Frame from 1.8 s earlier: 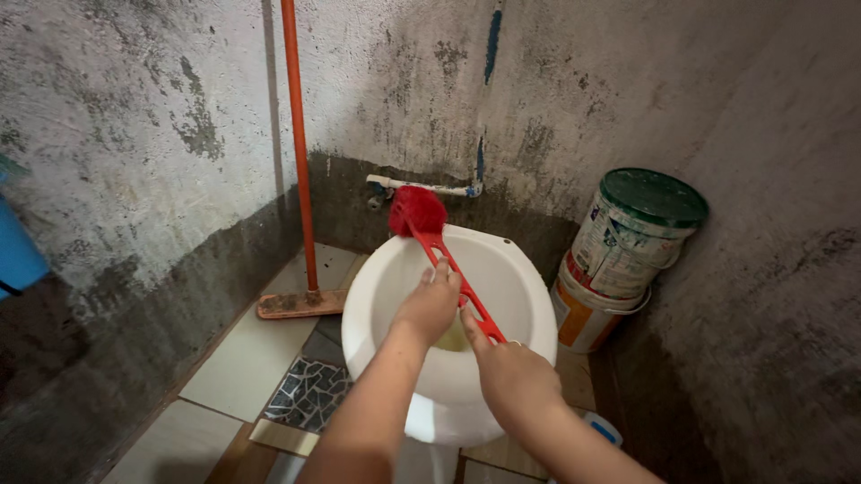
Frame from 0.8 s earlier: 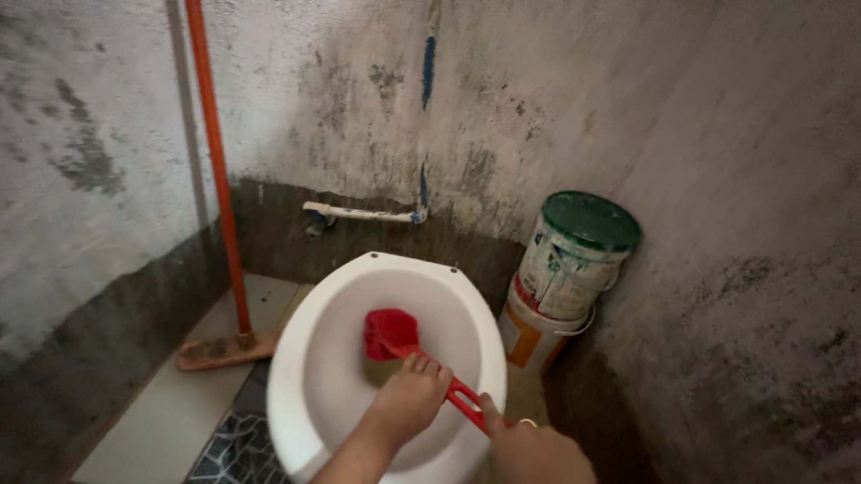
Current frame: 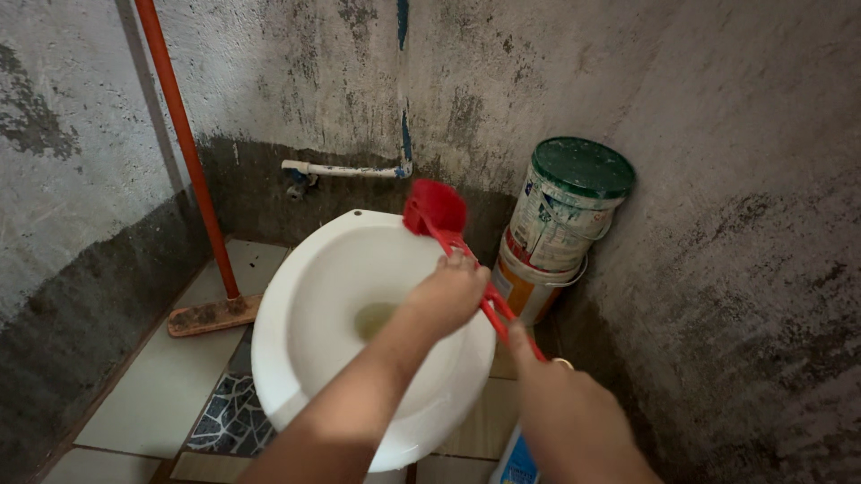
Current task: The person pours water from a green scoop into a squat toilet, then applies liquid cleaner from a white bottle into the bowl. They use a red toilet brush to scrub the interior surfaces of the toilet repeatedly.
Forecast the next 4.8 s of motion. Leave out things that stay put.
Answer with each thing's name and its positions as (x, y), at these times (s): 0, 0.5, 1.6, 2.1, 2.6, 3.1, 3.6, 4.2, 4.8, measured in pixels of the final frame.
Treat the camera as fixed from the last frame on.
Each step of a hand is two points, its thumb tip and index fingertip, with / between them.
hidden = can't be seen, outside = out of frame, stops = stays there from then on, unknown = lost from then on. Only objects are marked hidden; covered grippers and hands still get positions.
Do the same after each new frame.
red toilet brush: (484, 292) (474, 296) (492, 291) (519, 306) (517, 326) (510, 364) (526, 350) (490, 262) (482, 268)
left hand: (466, 289)/(467, 280) (461, 303)/(459, 287) (472, 297)/(472, 278) (511, 324)/(510, 299) (496, 346)/(494, 320) (481, 347)/(504, 350) (519, 326)/(547, 313) (406, 306)/(404, 269) (399, 316)/(401, 276)
right hand: (542, 387)/(522, 327) (528, 405)/(508, 341) (543, 397)/(522, 332) (587, 448)/(561, 371) (597, 463)/(558, 380) (571, 450)/(552, 412) (559, 422)/(557, 356) (516, 353)/(523, 304) (515, 362)/(518, 310)

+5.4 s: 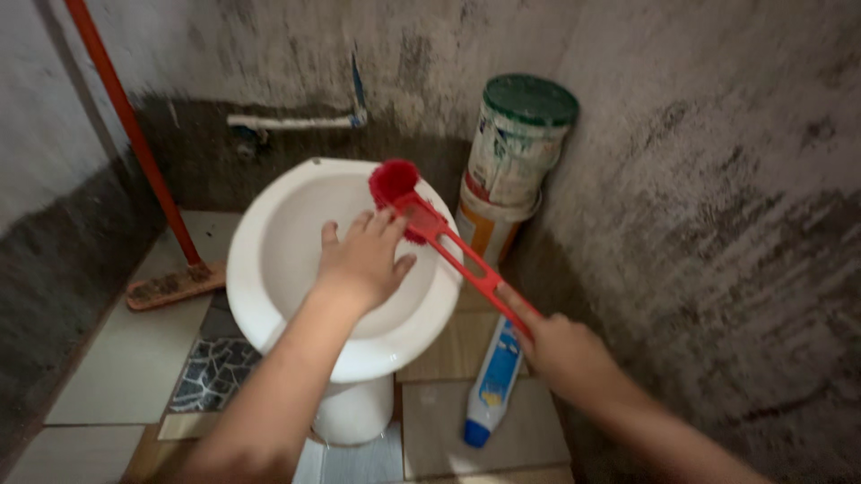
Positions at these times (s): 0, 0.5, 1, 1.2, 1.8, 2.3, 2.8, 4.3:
red toilet brush: (455, 245) (490, 250) (509, 256) (514, 267) (500, 268) (483, 246) (475, 255) (436, 203)
left hand: (409, 259)/(400, 218) (406, 266)/(403, 225) (470, 271)/(488, 230) (481, 273)/(501, 241) (471, 278)/(490, 269) (463, 275)/(474, 252) (417, 260)/(412, 227) (329, 274)/(326, 237)
right hand: (513, 333)/(504, 284) (549, 352)/(543, 299) (554, 340)/(549, 290) (579, 366)/(564, 309) (541, 302)/(525, 261) (508, 284)/(502, 253) (512, 314)/(507, 281) (468, 254)/(468, 228)

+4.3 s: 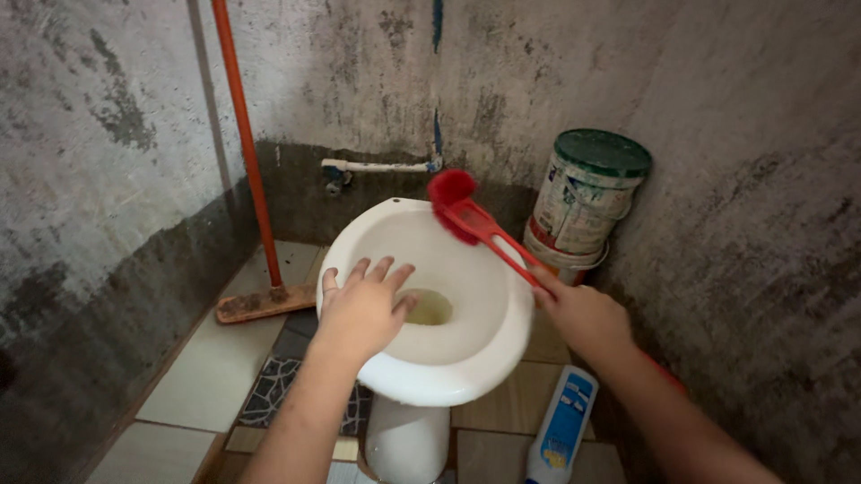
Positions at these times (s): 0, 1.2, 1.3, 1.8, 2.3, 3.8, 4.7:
red toilet brush: (509, 247) (413, 238) (399, 254) (399, 280) (413, 306) (493, 343) (497, 356)
left hand: (412, 303)/(411, 270) (361, 292)/(358, 256) (354, 289)/(351, 253) (316, 278)/(328, 244) (324, 284)/(332, 250) (381, 275)/(381, 250) (394, 303)/(393, 275)
right hand: (540, 297)/(538, 273) (455, 280)/(444, 257) (454, 296)/(437, 270) (461, 315)/(438, 291) (476, 338)/(451, 316) (580, 405)/(551, 364) (583, 401)/(554, 367)

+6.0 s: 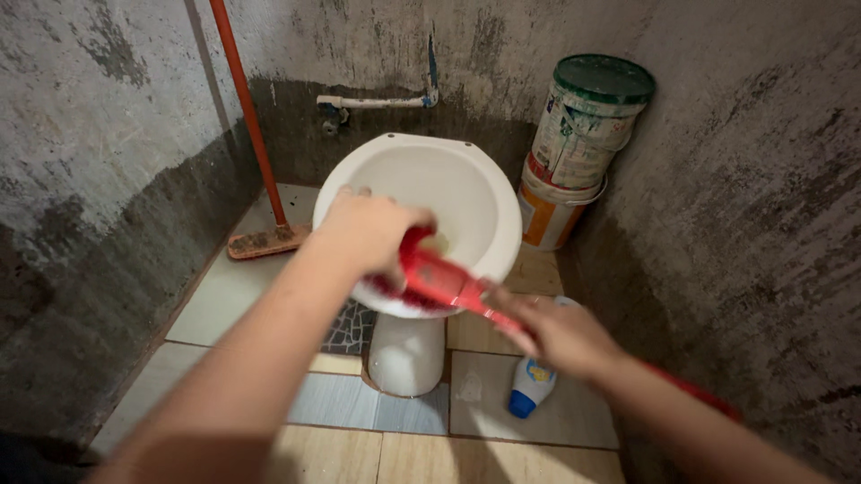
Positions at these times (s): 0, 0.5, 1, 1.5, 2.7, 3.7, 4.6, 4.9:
red toilet brush: (479, 298) (526, 307) (552, 265) (533, 262) (535, 183) (514, 168) (420, 144) (428, 128)
left hand: (393, 294)/(427, 236) (452, 228)/(452, 190) (451, 221)/(451, 183) (459, 221)/(457, 181) (409, 198)/(412, 162) (393, 180)/(393, 148) (357, 177)/(356, 148) (340, 177)/(338, 144)
right hand: (501, 331)/(480, 289) (549, 352)/(540, 296) (560, 303)/(573, 258) (535, 296)/(551, 247) (540, 211)/(546, 173) (524, 199)/(530, 161) (433, 168)/(435, 138) (434, 144)/(438, 121)

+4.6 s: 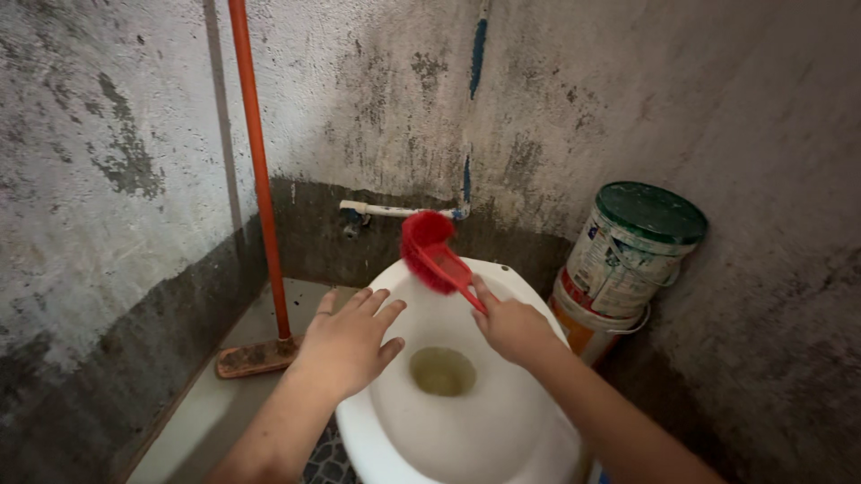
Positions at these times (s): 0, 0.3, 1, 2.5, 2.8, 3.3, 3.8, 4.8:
red toilet brush: (463, 284) (469, 262) (399, 308) (424, 412) (532, 449) (488, 469) (563, 418) (553, 448)
left hand: (398, 342)/(397, 301) (377, 337)/(377, 294) (363, 333)/(364, 287) (356, 381)/(361, 322) (370, 382)/(376, 325) (377, 392)/(385, 334) (410, 380)/(420, 323) (433, 375)/(439, 323)
right hand: (477, 315)/(479, 277) (476, 281)/(480, 254) (424, 336)/(415, 296) (424, 464)/(423, 456) outside/(532, 426) outside/(496, 456) (614, 432)/(565, 404) (627, 461)/(558, 435)

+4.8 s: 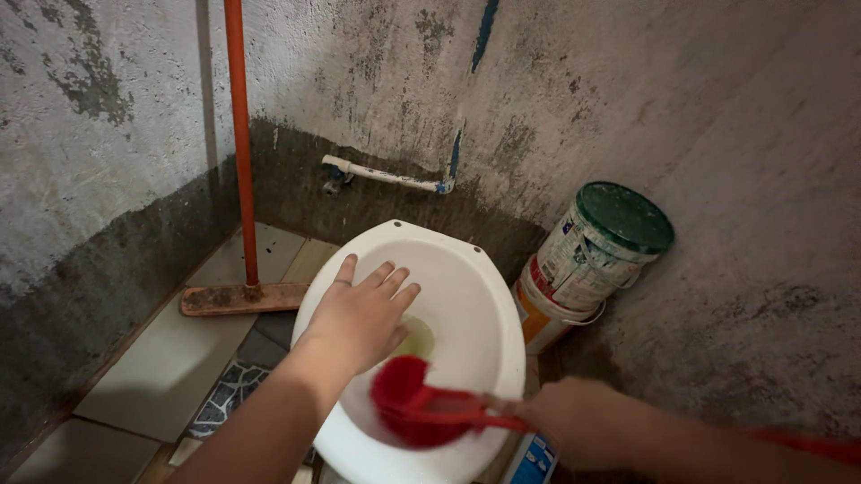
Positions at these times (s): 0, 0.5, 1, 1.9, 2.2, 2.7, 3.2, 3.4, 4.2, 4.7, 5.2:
red toilet brush: (495, 413) (530, 328) (523, 431) (535, 389) (538, 428) (537, 435) (527, 363) (524, 351) (518, 386) (514, 283) (513, 274)
left hand: (398, 331)/(413, 285) (389, 342)/(406, 294) (402, 348)/(418, 299) (418, 366)/(440, 314) (433, 369)/(453, 320) (504, 441)/(532, 397) (564, 402)/(560, 375) (568, 387)/(560, 361) (557, 443)/(567, 394) (553, 314)/(548, 287) (542, 318)/(549, 291)
right hand: (557, 433)/(502, 403) (562, 339)/(514, 310) (569, 459)/(518, 417) (571, 445)/(536, 383) (572, 474)/(539, 408) (575, 481)/(545, 418) (592, 429)/(593, 414) (588, 421)/(588, 402) (581, 456)/(586, 442) (568, 319)/(571, 314) (552, 332)/(560, 313)

